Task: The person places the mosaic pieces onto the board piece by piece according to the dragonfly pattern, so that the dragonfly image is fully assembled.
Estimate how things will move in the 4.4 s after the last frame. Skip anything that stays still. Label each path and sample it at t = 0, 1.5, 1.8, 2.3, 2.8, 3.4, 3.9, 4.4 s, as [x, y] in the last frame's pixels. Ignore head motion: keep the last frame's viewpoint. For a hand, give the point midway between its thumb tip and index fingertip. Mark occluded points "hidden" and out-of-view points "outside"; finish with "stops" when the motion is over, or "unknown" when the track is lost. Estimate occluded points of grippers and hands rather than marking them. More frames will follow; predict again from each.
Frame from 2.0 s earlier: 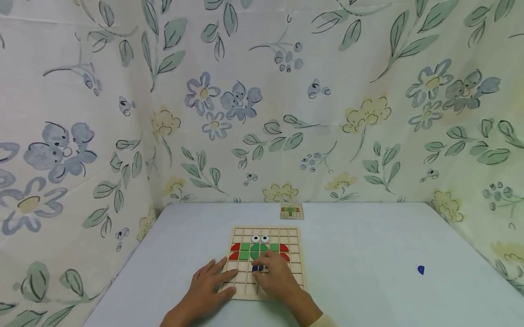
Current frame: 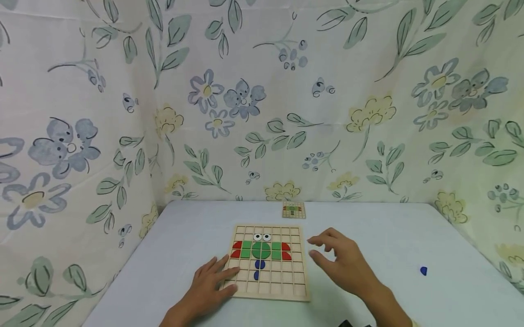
blue semicircle mosaic piece: [423, 271] [423, 271] [421, 272] [417, 273] [409, 253] [358, 240] [316, 241] [283, 254]
right hand: [308, 250] [428, 267] [422, 272] [415, 276] [406, 254] [354, 244] [312, 244] [278, 255]

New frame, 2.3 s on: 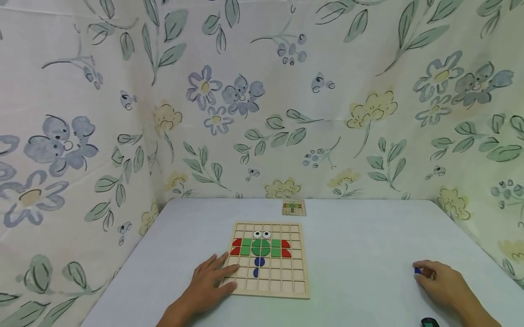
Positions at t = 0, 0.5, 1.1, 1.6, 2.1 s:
blue semicircle mosaic piece: [418, 271] [409, 250] [356, 238] [314, 239] [281, 251]
right hand: [416, 273] [406, 252] [353, 241] [311, 242] [277, 252]

